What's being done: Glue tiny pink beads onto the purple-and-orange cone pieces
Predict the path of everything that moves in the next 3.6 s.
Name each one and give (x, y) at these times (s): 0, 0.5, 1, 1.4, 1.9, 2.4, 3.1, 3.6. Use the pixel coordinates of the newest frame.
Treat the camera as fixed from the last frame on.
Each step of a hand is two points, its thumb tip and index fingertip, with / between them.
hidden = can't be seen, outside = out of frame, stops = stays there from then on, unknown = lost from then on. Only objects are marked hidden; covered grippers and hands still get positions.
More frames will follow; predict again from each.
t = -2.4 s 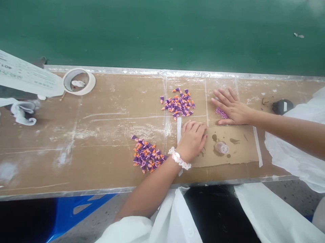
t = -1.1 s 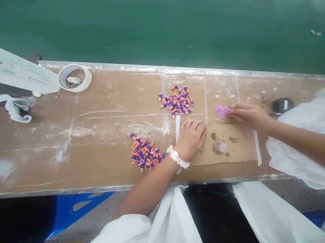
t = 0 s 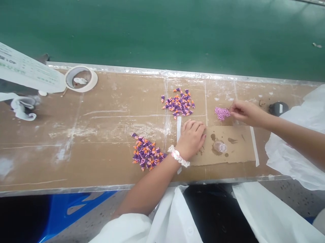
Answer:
right hand: (231, 114)/(233, 116) (229, 114)/(228, 115) (226, 118)/(227, 120) (227, 119)/(227, 119) (226, 118)/(227, 120) (242, 99)/(239, 99) (216, 119)/(216, 97) (215, 124)/(211, 102)

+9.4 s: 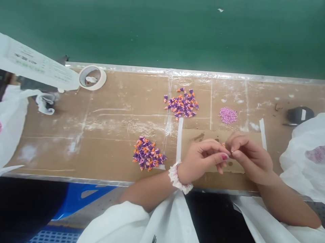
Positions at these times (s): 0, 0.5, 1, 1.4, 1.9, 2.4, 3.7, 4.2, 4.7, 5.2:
purple-and-orange cone piece: (223, 144) (223, 144) (223, 144) (223, 144) (223, 144) (223, 144) (223, 144) (215, 138) (211, 138) (224, 154)
tiny pink bead: hidden (230, 158) (229, 159) (230, 159) (229, 158) (228, 155) (239, 158) (235, 157) (231, 156) (227, 155)
left hand: (231, 157)/(228, 159) (232, 159)/(226, 161) (231, 159)/(227, 162) (231, 160)/(231, 163) (232, 161)/(229, 161) (228, 156)/(226, 159) (224, 155)/(230, 152) (224, 146)/(218, 140) (223, 140)/(215, 143) (229, 149)/(223, 148)
right hand: (234, 152)/(233, 156) (234, 157)/(232, 163) (231, 158)/(231, 163) (231, 156)/(235, 165) (232, 157)/(230, 164) (231, 155)/(231, 159) (239, 156)/(242, 163) (229, 153)/(235, 159) (233, 155)/(234, 160) (230, 154)/(232, 161)

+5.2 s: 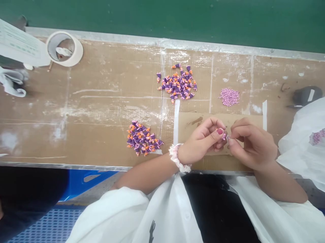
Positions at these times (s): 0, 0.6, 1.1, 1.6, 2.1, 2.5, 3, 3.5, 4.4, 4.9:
purple-and-orange cone piece: (224, 136) (224, 138) (223, 138) (215, 123) hidden hidden hidden hidden hidden hidden
left hand: (230, 131)/(222, 131) (232, 134)/(222, 133) (229, 133)/(222, 135) (213, 126)/(215, 125) (195, 99)/(192, 88) (208, 117)/(211, 114) (232, 131)/(223, 133) (230, 131)/(226, 134) (230, 142)/(230, 133) (164, 145)/(132, 122)
right hand: (230, 138)/(233, 144) (228, 138)/(229, 144) (227, 138)/(226, 143) (248, 125)/(278, 146) (242, 106)/(237, 106) (239, 104)/(236, 106) (228, 132)/(227, 136) (228, 132)/(228, 133) (235, 137)/(239, 141) unknown

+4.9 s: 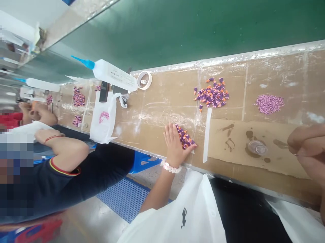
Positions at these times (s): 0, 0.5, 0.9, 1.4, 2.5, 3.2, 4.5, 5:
pile of purple-and-orange cones: (185, 138) (191, 127) stops
purple-and-orange cone piece: hidden hidden hidden (257, 128) (262, 147) (263, 147) hidden hidden
left hand: (196, 146)/(174, 124) (199, 137)/(199, 130) (200, 133)/(203, 134) (252, 132)/(257, 130) (266, 142)/(253, 139) (268, 145)/(254, 141) (234, 107)/(223, 94) (252, 126)/(254, 124)

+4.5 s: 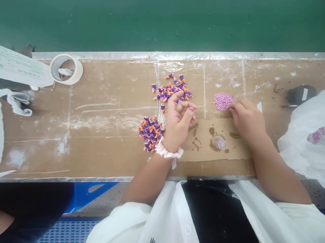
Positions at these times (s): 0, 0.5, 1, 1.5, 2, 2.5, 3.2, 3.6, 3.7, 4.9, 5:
tiny pink bead: hidden hidden (233, 110) (225, 133) (228, 135) (229, 136) (233, 138) (232, 136) (232, 136) hidden hidden
left hand: (196, 107)/(185, 94) (213, 125)/(215, 123) (217, 127)/(218, 127) (225, 134)/(224, 137) (227, 138)/(227, 140) (226, 141)/(229, 142) (161, 113)/(155, 116) (156, 111)/(154, 114) (151, 113)/(150, 116) (209, 121)/(201, 126) (214, 125)/(204, 127)
right hand: (231, 108)/(228, 111) (236, 108)/(233, 109) (234, 111)/(232, 114) (228, 133)/(225, 136) (228, 137)/(231, 141) (229, 138)/(233, 143) (235, 137)/(239, 143) (233, 137)/(237, 141) (233, 137)/(237, 141) (225, 143)/(234, 147) (228, 143)/(234, 147)

